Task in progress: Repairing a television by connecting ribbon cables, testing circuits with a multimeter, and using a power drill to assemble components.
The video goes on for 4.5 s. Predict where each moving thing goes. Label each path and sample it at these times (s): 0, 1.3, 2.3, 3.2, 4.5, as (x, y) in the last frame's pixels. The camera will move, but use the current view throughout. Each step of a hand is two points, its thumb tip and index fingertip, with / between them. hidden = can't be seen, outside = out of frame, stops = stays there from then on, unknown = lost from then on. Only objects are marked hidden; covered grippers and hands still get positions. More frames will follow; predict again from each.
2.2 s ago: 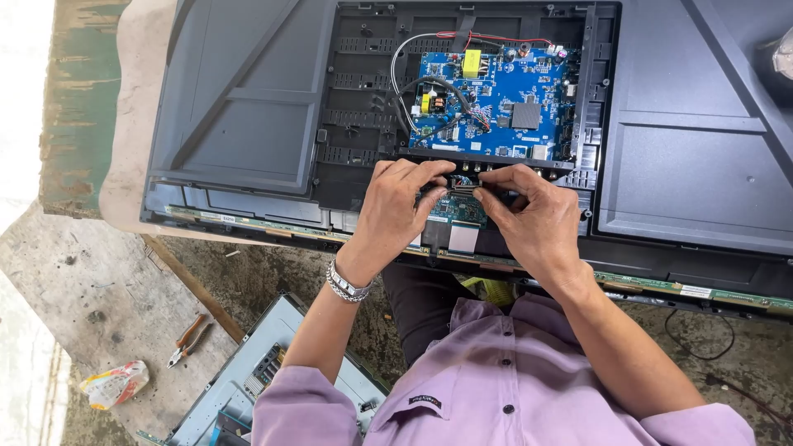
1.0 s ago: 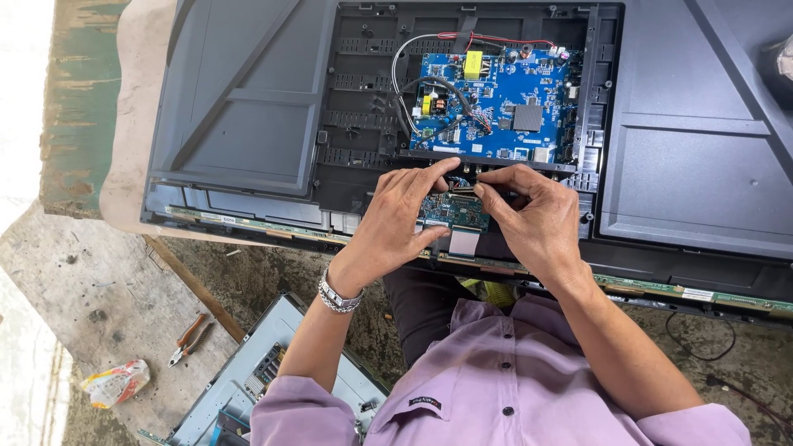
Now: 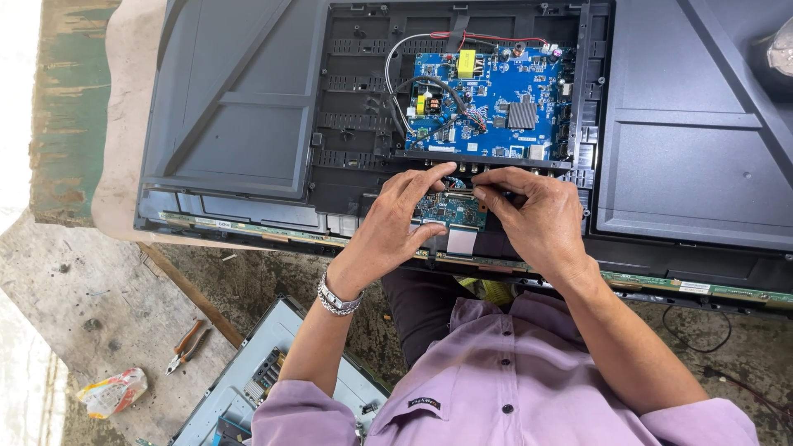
left hand: (444, 230)/(453, 167) (445, 230)/(450, 177) (450, 226)/(453, 173) (450, 225)/(447, 168) (399, 204)/(410, 187)
right hand: (482, 185)/(475, 177) (479, 194)/(477, 185) (479, 193)/(476, 182) (486, 218)/(463, 187) (510, 209)/(492, 189)

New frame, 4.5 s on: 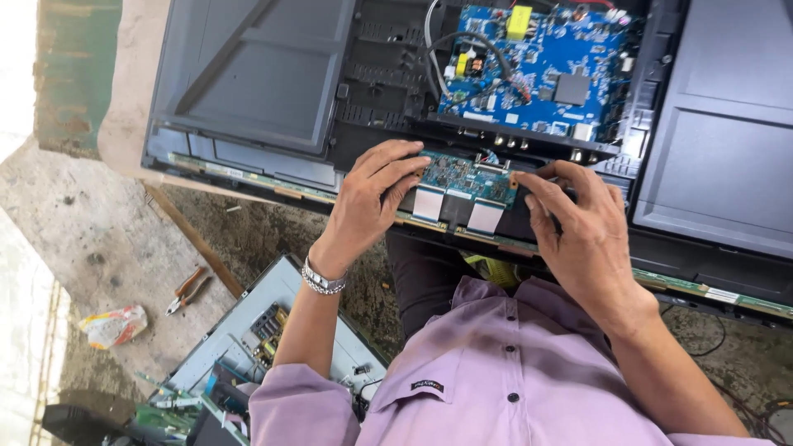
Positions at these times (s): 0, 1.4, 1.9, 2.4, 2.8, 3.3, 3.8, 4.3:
left hand: (418, 176)/(433, 159) (394, 178)/(420, 155) (385, 180)/(421, 165) (325, 256)/(325, 242) (436, 258)/(443, 250) (499, 222)/(496, 189) (504, 217)/(504, 178) (420, 155)/(423, 124)
right hand: (536, 195)/(520, 171) (558, 205)/(526, 178) (569, 218)/(519, 180) (521, 369)/(497, 357) (538, 294)/(528, 283) (540, 282)/(531, 278) stops

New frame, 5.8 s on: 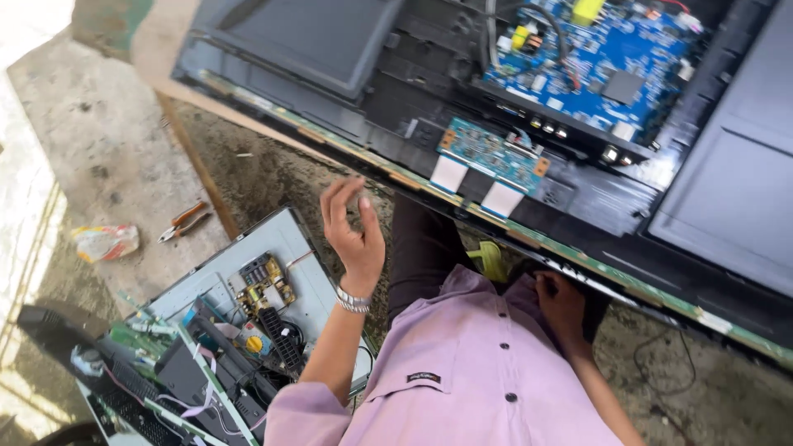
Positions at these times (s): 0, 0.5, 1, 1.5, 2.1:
left hand: (356, 199)/(361, 180) (535, 285)/(557, 263) (605, 328)/(648, 311) (614, 327)/(656, 306) (495, 211)/(510, 179)
right hand: (538, 277)/(539, 275) (538, 279)/(542, 274) (558, 281)/(562, 275) (548, 283)/(559, 273) (538, 277)/(541, 283)

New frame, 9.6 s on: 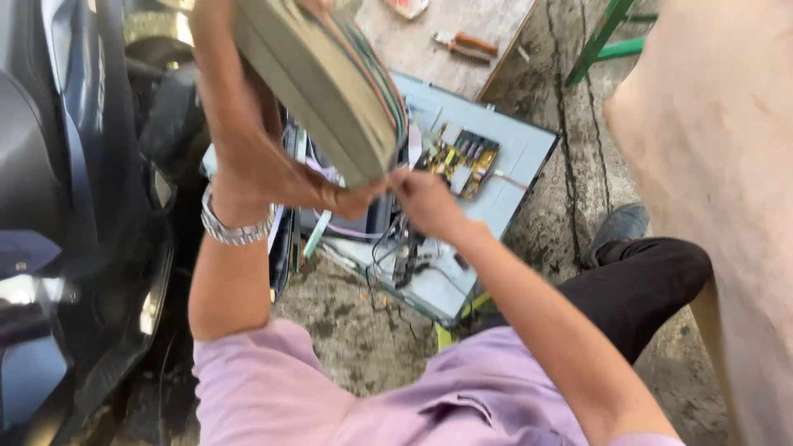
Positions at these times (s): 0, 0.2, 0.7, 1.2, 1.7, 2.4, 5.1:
analog multimeter with yellow dial: (325, 87) (290, 86) (457, 116) outside outside hidden outside
red test probe: hidden (470, 120) (713, 342) outside outside hidden hidden
left hand: (389, 184)/(257, 30) (323, 137)/(141, 41) (425, 29)/(474, 1) unknown
right hand: (389, 183)/(387, 188) (444, 117)/(433, 133) (706, 357)/(693, 356) outside outside outside outside

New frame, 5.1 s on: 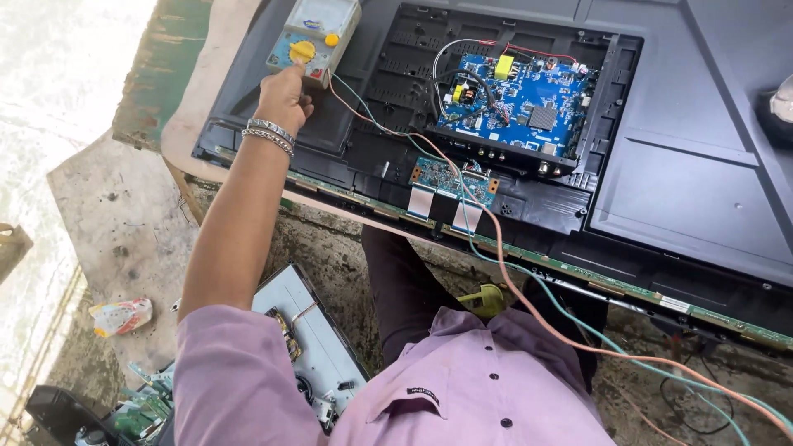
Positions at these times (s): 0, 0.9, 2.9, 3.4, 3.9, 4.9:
analog multimeter with yellow dial: (315, 37) (312, 17) (317, 66) (310, 85) (315, 83) (308, 76)
dark test probe: hidden hidden hidden hidden (501, 334) (306, 225)
right hand: outside (504, 327)/(493, 370) unknown

